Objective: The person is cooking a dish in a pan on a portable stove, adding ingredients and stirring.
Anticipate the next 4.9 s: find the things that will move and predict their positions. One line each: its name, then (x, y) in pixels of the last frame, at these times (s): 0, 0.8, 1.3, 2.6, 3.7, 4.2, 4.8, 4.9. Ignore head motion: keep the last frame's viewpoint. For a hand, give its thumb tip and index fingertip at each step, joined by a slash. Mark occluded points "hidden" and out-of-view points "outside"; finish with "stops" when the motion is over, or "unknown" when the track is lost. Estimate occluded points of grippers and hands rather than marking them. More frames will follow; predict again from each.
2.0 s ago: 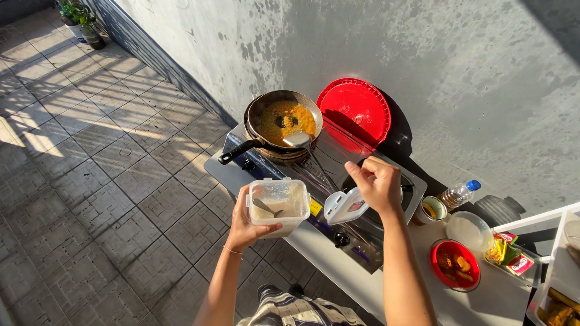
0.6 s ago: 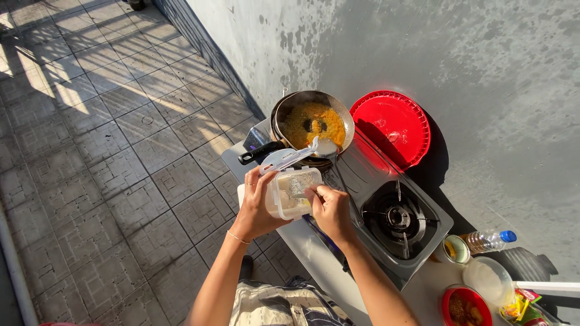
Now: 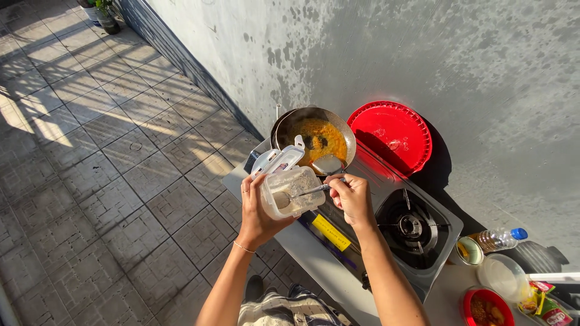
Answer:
clear rectangular seasoning container: (292, 193) (293, 152) (300, 145) (371, 180) (433, 237) (491, 306) outside outside
rectangular clip lid with sticker: (279, 160) (276, 125) (285, 119) (420, 137) (445, 238) (506, 312) outside outside
small metal spoon: (292, 197) (342, 125) (355, 116) (356, 189) hidden hidden hidden hidden
left hand: (296, 218)/(266, 175) (302, 178)/(266, 151) (306, 174)/(273, 146) (350, 216)/(355, 167) (402, 266)/(422, 216) (438, 315)/(480, 285) outside outside
right hand: (331, 180)/(326, 182) (366, 121)/(363, 124) (365, 120)/(366, 117) (435, 160)/(443, 160) (386, 279)/(441, 225) outside/(489, 288) outside outside

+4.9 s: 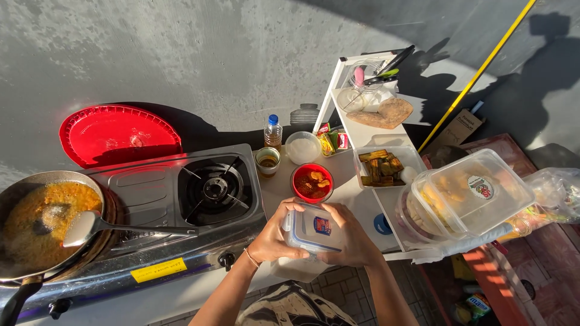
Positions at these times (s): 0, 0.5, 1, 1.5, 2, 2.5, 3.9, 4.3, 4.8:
clear rectangular seasoning container: (313, 233) (308, 216) (290, 212) (286, 210) (276, 193) (266, 176) (207, 248) stops
rectangular clip lid with sticker: (318, 228) (312, 212) (290, 206) (286, 206) (275, 187) (265, 171) (201, 246) stops
round clear tub of white powder: (303, 149) (303, 149) (303, 149) (303, 149) (303, 149) (303, 149) (135, 262) (123, 298) outside
round clear lid: (303, 147) (303, 147) (303, 147) (303, 147) (303, 147) (303, 147) (133, 260) (78, 297) (85, 257)
left hand: (306, 258)/(304, 210) (300, 236)/(302, 191) (272, 222)/(281, 189) (276, 228)/(278, 193) (265, 203)/(276, 179) (262, 185)/(262, 170) (102, 292)/(135, 252) outside/(105, 282) outside/(60, 303)
right hand: (320, 256)/(321, 205) (310, 239)/(324, 197) (284, 230)/(303, 198) (279, 228)/(298, 196) (271, 203)/(286, 189) (304, 154)/(312, 159) (148, 303)/(133, 285) (101, 302)/(99, 297) (81, 245)/(89, 213)

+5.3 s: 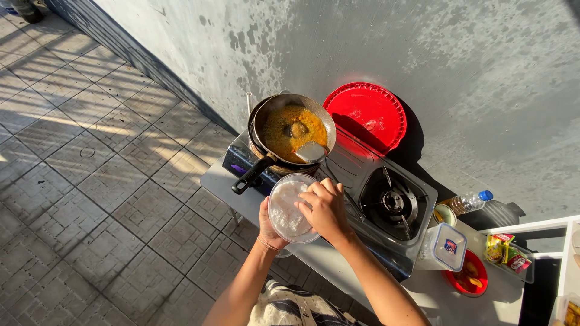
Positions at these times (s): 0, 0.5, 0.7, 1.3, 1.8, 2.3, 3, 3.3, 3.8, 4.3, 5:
round clear tub of white powder: (295, 209) (296, 207) (297, 206) (299, 202) (296, 209) (295, 207) (321, 242) (317, 277) outside (139, 278) (153, 224)
round clear lid: hidden hidden hidden hidden hidden hidden (323, 243) (321, 274) hidden hidden (152, 233)
small clear plastic spoon: hidden hidden hidden (302, 194) (331, 145) (298, 204) hidden hidden hidden hidden hidden
left hand: (265, 197)/(295, 190) (267, 194)/(298, 188) (269, 193)/(300, 189) (269, 189)/(303, 186) (269, 198)/(298, 192) (268, 196)/(298, 193) (287, 220)/(318, 218) (279, 255)/(307, 250) outside/(211, 298) (124, 286)/(147, 265) (142, 234)/(158, 222)
right hand: (297, 206)/(300, 198) (305, 195)/(306, 195) (306, 193)/(306, 187) (312, 189)/(313, 192) (343, 144)/(343, 150) (296, 206)/(296, 198) (359, 223)/(332, 211) (351, 251)/(320, 242) (254, 279)/(233, 275) (219, 245)/(222, 246) (230, 231)/(235, 232)

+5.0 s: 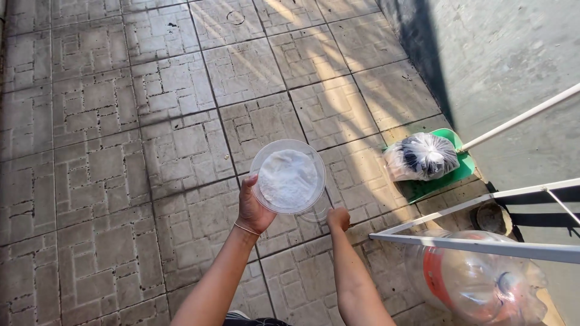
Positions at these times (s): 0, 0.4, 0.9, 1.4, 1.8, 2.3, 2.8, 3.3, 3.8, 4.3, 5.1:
round clear tub of white powder: (287, 177) (285, 186) (275, 177) (287, 212) (332, 250) outside outside outside outside outside outside
round clear lid: (313, 206) (313, 206) (296, 218) (348, 260) hidden hidden hidden hidden hidden outside outside
left hand: (254, 175)/(278, 163) (255, 182)/(276, 170) (243, 172)/(267, 161) (249, 212)/(277, 199) (248, 283)/(333, 255) outside unknown
right hand: (331, 209)/(335, 212) (325, 210)/(335, 206) (300, 213)/(313, 194) (358, 212)/(367, 198) (418, 323)/(440, 280) unknown

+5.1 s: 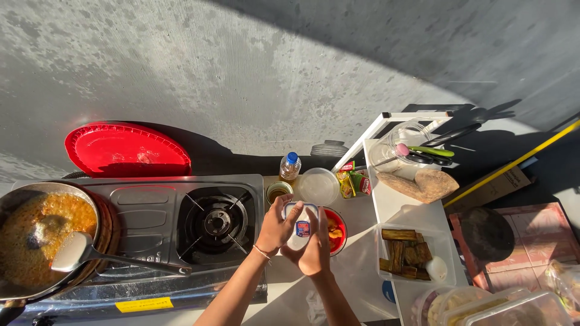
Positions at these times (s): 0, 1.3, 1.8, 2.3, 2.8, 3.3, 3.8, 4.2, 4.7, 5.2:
clear rectangular seasoning container: (300, 230) (260, 218) stops
rectangular clip lid with sticker: (302, 226) (251, 215) stops
metal spatula: (104, 257) (104, 257) (120, 233) (90, 203) (76, 209) (74, 192) (86, 186) (52, 220) (85, 187) (77, 178)
frying pan with black handle: (42, 239) (42, 239) (66, 211) (78, 209) (75, 204) (77, 203) (79, 203) stops
left hand: (300, 205)/(290, 199) (30, 298)/(30, 289) outside outside outside outside outside outside outside outside
right hand: (280, 247)/(310, 209) (118, 309)/(118, 286) (81, 302)/(77, 284) (23, 272)/(33, 261) (2, 282)/(17, 273) (2, 259)/(13, 254) (19, 254)/(33, 249) outside (10, 244)/(7, 233) (4, 233)/(17, 229)

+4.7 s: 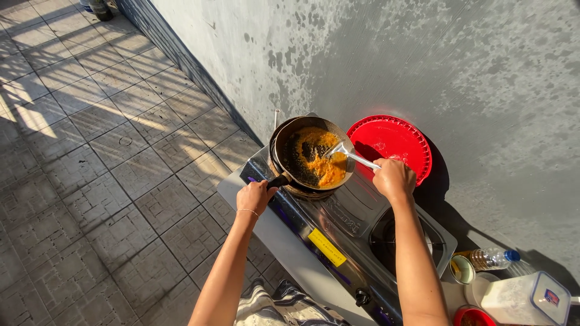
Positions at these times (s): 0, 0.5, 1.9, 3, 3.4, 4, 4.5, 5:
metal spatula: (351, 155) (345, 145) (354, 157) (315, 139) (344, 174) (330, 137) (354, 171) (337, 145)
right hand: (376, 171)/(375, 163) (363, 159)/(362, 161) (370, 181)/(371, 176) (334, 156)/(333, 156) (373, 184)/(369, 179) (347, 152)/(346, 148) (382, 183)/(380, 182) (353, 164)/(353, 161)

